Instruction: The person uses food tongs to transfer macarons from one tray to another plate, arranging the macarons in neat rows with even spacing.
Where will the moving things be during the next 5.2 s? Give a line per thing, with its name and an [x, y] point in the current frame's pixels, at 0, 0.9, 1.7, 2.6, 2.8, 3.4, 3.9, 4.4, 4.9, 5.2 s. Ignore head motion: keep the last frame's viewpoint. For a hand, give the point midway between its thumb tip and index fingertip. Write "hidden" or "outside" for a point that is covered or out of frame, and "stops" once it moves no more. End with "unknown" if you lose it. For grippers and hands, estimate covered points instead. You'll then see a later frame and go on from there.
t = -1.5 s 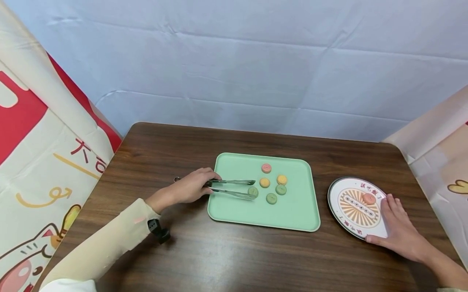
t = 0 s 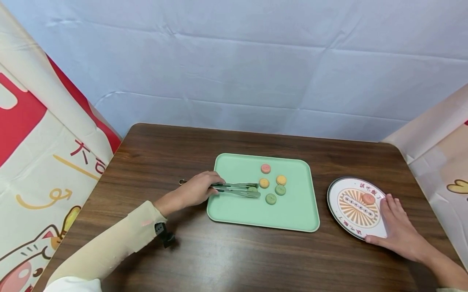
metal food tongs: hidden [223, 186] [227, 182] [238, 182] [241, 181] [249, 178] [256, 178] [260, 177] [268, 177] [273, 179]
green macaron: hidden [252, 189] [257, 185] [268, 185] [272, 185] [280, 182] [287, 180] [291, 180] [300, 181] [305, 182]

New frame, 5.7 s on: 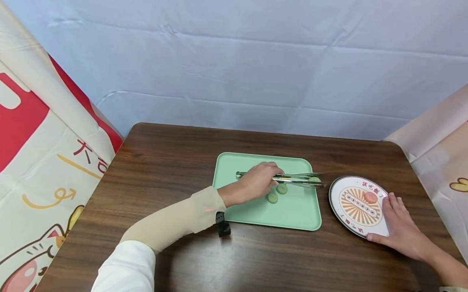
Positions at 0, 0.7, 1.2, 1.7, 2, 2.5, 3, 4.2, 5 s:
metal food tongs: [282, 178] [294, 178] [303, 177] [314, 179] [318, 179] [324, 181] [329, 182] [332, 185] [332, 186]
green macaron: [314, 180] [326, 180] [335, 179] [346, 180] [349, 181] [353, 185] [356, 187] stops
left hand: [287, 179] [298, 179] [306, 177] [316, 179] [320, 180] [324, 180] [329, 183] [332, 187] [332, 188]

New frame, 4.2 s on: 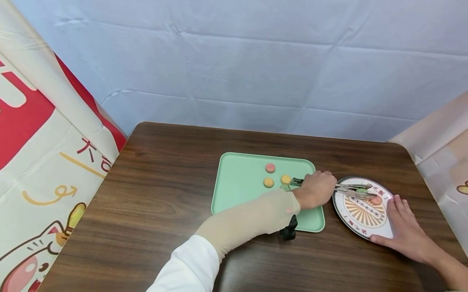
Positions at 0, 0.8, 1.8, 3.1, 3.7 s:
metal food tongs: [336, 187] [336, 187] [335, 186] [327, 180] [327, 177]
left hand: [336, 188] [336, 189] [337, 189] [333, 179] [330, 177]

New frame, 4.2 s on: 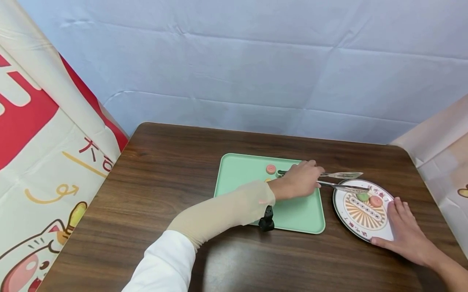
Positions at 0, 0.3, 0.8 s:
metal food tongs: [325, 178] [320, 178] [314, 177]

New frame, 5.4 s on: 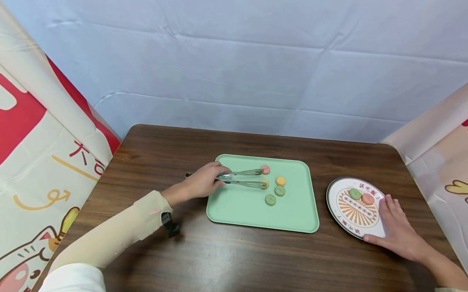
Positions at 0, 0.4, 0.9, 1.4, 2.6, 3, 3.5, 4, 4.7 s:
metal food tongs: [229, 177] [228, 179] [231, 180] [235, 181] [237, 181] [237, 181] [237, 181] [238, 179] [241, 175]

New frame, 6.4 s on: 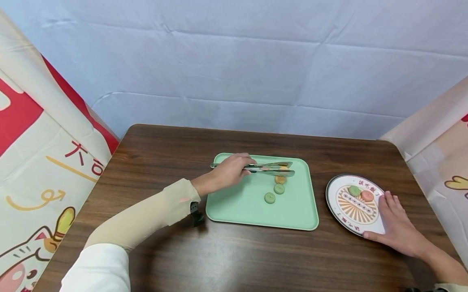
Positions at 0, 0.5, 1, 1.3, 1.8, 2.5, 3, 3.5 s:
metal food tongs: [254, 168] [260, 167] [265, 166] [268, 166] [274, 165] [284, 164] [289, 164] [296, 164]
yellow macaron: [284, 169] [289, 167] [293, 168] [296, 168] [303, 166] [313, 167] [317, 167] [324, 166]
left hand: [259, 169] [265, 168] [269, 168] [272, 168] [278, 165] [288, 165] [292, 165] [300, 165]

